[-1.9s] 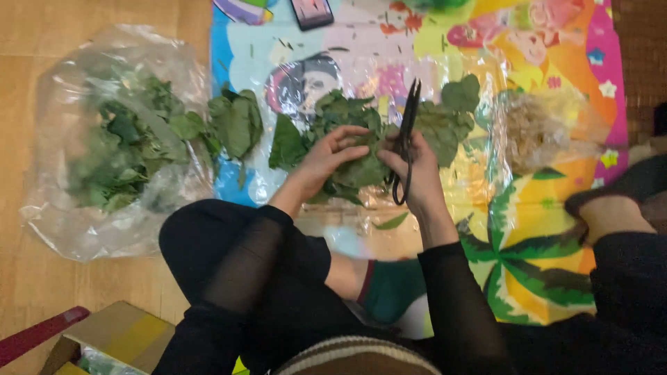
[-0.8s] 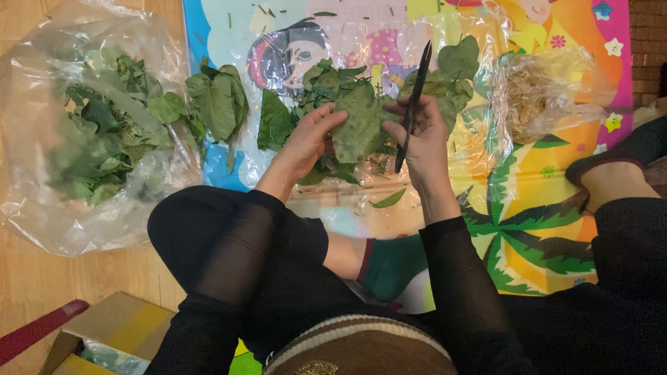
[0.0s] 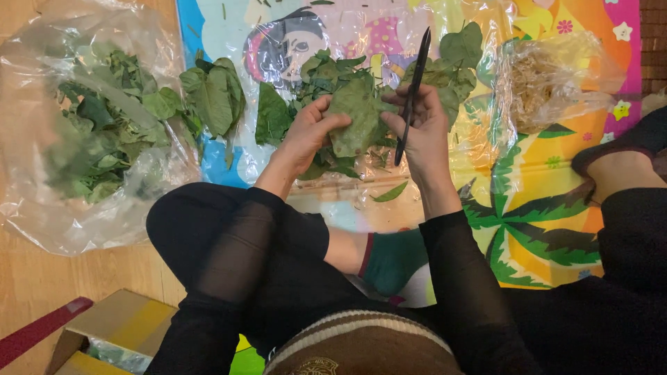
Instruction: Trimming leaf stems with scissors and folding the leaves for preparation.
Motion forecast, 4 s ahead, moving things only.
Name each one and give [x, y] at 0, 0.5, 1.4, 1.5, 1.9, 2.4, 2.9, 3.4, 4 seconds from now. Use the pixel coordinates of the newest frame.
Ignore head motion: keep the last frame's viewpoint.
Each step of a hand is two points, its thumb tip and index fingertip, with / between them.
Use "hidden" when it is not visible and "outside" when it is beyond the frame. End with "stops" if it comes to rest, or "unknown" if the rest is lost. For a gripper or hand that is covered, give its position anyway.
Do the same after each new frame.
black scissors: [412, 97] [415, 96] [412, 94] [413, 94] [412, 96] [414, 94] [407, 93] [402, 98] [401, 104]
left hand: [346, 117]/[348, 103] [346, 124]/[345, 106] [361, 140]/[349, 97] [358, 138]/[350, 98] [358, 129]/[349, 96] [345, 124]/[344, 93] [364, 112]/[355, 92] [364, 109]/[360, 93] [357, 104]/[358, 100]

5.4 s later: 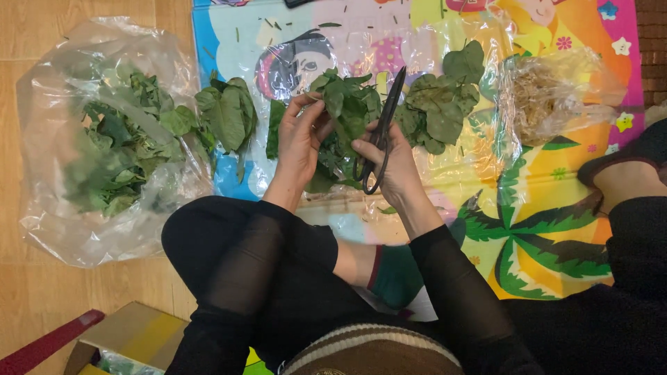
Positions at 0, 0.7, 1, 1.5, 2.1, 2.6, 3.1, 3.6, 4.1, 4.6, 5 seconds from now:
black scissors: [384, 129] [380, 130] [380, 129] [405, 116] [380, 130] [378, 135] [374, 139] [379, 133] [376, 134] [367, 145] [361, 143]
pale green leaf: [345, 110] [342, 109] [344, 110] [367, 126] [342, 110] [343, 113] [345, 115] [346, 112] [350, 123] [330, 95] [332, 98]
left hand: [321, 101]/[316, 96] [322, 107]/[324, 101] [337, 110]/[327, 94] [355, 131]/[355, 111] [331, 112]/[325, 109] [337, 114]/[331, 89] [342, 120]/[331, 86] [342, 127]/[337, 85] [340, 143]/[351, 108] [335, 113]/[320, 87] [340, 121]/[321, 81]
right hand: [353, 145]/[371, 129] [352, 145]/[369, 129] [351, 146]/[369, 129] [378, 121]/[398, 113] [359, 129]/[367, 129] [354, 138]/[363, 132] [352, 149]/[364, 137] [353, 142]/[375, 133] [361, 145]/[380, 143] [349, 143]/[353, 143] [345, 139]/[348, 149]

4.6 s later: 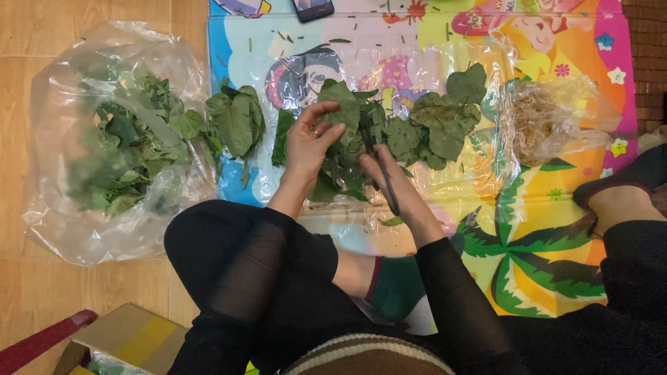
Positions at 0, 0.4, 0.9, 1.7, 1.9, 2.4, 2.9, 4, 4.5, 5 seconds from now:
black scissors: [374, 158] [369, 157] [370, 154] [382, 153] [390, 151] [389, 142] [388, 145] [409, 136] [417, 131] [442, 126]
pale green leaf: [341, 109] [343, 113] [345, 115] [362, 136] [294, 112] [229, 113] [235, 119] stops
broad green leaf with dark top: [282, 138] [282, 138] [282, 138] [282, 138] [282, 138] [282, 138] [291, 135] [362, 139] [363, 143] [373, 123]
left hand: [344, 127]/[332, 101] [349, 134]/[333, 95] [351, 138]/[338, 100] [365, 162]/[360, 118] [302, 132]/[296, 94] [238, 138]/[230, 116] [303, 131]/[298, 123] [350, 149]/[343, 118] [347, 153]/[348, 127] [342, 140]/[333, 113]
right hand: [357, 156]/[360, 156] [354, 152]/[355, 162] [360, 150]/[360, 163] [373, 144]/[371, 158] [382, 142]/[378, 155] [380, 135]/[378, 149] [377, 138]/[379, 151] [376, 141]/[395, 133] [389, 133]/[406, 126] [409, 125]/[430, 119]

